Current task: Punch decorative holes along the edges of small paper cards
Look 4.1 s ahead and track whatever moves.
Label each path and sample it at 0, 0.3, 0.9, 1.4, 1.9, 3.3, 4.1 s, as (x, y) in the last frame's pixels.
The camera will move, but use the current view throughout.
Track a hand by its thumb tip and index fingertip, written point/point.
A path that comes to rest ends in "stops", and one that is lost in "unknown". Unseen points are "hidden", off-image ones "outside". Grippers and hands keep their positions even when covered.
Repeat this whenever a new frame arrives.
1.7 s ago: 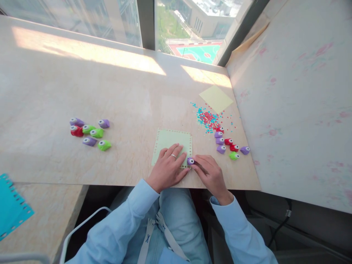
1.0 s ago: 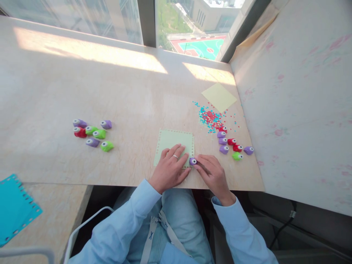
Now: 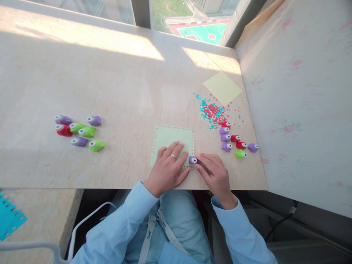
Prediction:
left hand: (189, 168)/(189, 155) (189, 168)/(189, 155) (188, 168)/(190, 156) (180, 159)/(183, 155) (180, 160)/(183, 158) (175, 156)/(179, 151) (175, 155)/(179, 151)
right hand: (198, 165)/(194, 157) (197, 165)/(194, 158) (200, 165)/(199, 156) (193, 158)/(201, 157) (197, 157)/(202, 156) (193, 158)/(200, 155) (195, 156)/(196, 155)

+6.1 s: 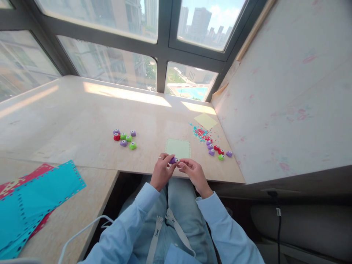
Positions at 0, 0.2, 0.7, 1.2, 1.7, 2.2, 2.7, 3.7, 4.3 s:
purple craft punch: (174, 161) (159, 153) (161, 155) (162, 155) stops
left hand: (175, 162)/(175, 156) (162, 155)/(162, 150) stops
right hand: (181, 163)/(180, 161) (190, 161)/(192, 158) (194, 158)/(195, 155) (188, 152)/(188, 152) (187, 153)/(188, 153) stops

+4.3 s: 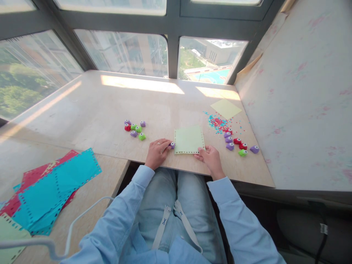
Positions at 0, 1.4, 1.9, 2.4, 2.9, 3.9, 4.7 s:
right hand: (197, 148)/(200, 148) (184, 151)/(182, 146) (184, 151)/(182, 146) stops

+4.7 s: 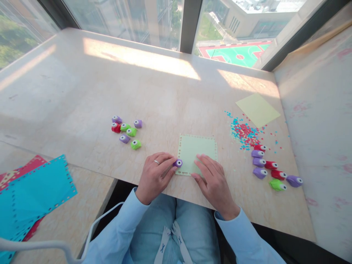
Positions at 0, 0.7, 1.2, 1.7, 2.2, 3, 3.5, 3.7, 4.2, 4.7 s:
purple craft punch: (178, 163) (178, 163) (177, 163) (178, 165) (177, 164) (179, 162) (169, 156) (152, 154) (139, 154) (128, 149)
left hand: (175, 167)/(178, 160) (174, 165)/(173, 155) (178, 151)/(168, 160) (185, 156)/(170, 159) (183, 157)/(172, 157) (187, 158)/(175, 157) (172, 161)/(171, 151) (154, 157)/(153, 148) (140, 157)/(138, 149) (123, 154)/(120, 144)
right hand: (194, 175)/(193, 162) (200, 173)/(199, 163) (243, 190)/(239, 180) (243, 194)/(238, 186) (241, 195)/(236, 187) (222, 195)/(225, 177) (215, 180)/(213, 168) (217, 180)/(215, 169) (224, 184)/(219, 176) (186, 167)/(183, 164)

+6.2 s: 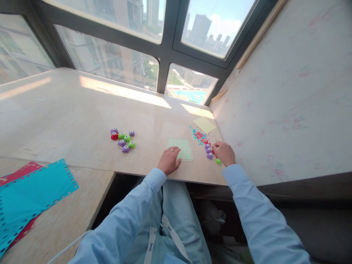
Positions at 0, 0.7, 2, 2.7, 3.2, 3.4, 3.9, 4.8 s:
purple craft punch: (210, 155) (208, 156) (196, 158) (194, 157) stops
right hand: (213, 146)/(213, 149) (208, 157)/(206, 155) (198, 159)/(195, 156) (196, 157)/(192, 154) (196, 159)/(193, 156) (196, 158)/(193, 155) (195, 161)/(193, 158) (195, 155)/(196, 157)

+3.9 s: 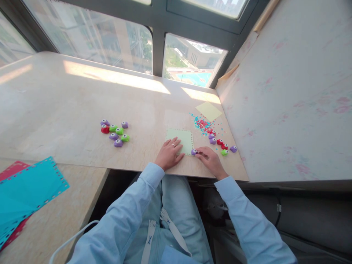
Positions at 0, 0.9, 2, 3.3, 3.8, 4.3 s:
purple craft punch: (194, 152) (194, 151) (195, 151) (206, 143) (199, 145) (171, 151)
left hand: (184, 154)/(183, 148) (180, 149)/(180, 144) (180, 149)/(180, 144) (173, 145)/(175, 143) (174, 146)/(175, 144) (169, 150)/(172, 150)
right hand: (196, 155)/(194, 151) (196, 147)/(198, 149) (193, 150)/(196, 148) (202, 142)/(203, 141) (197, 146)/(196, 142) (172, 154)/(169, 146)

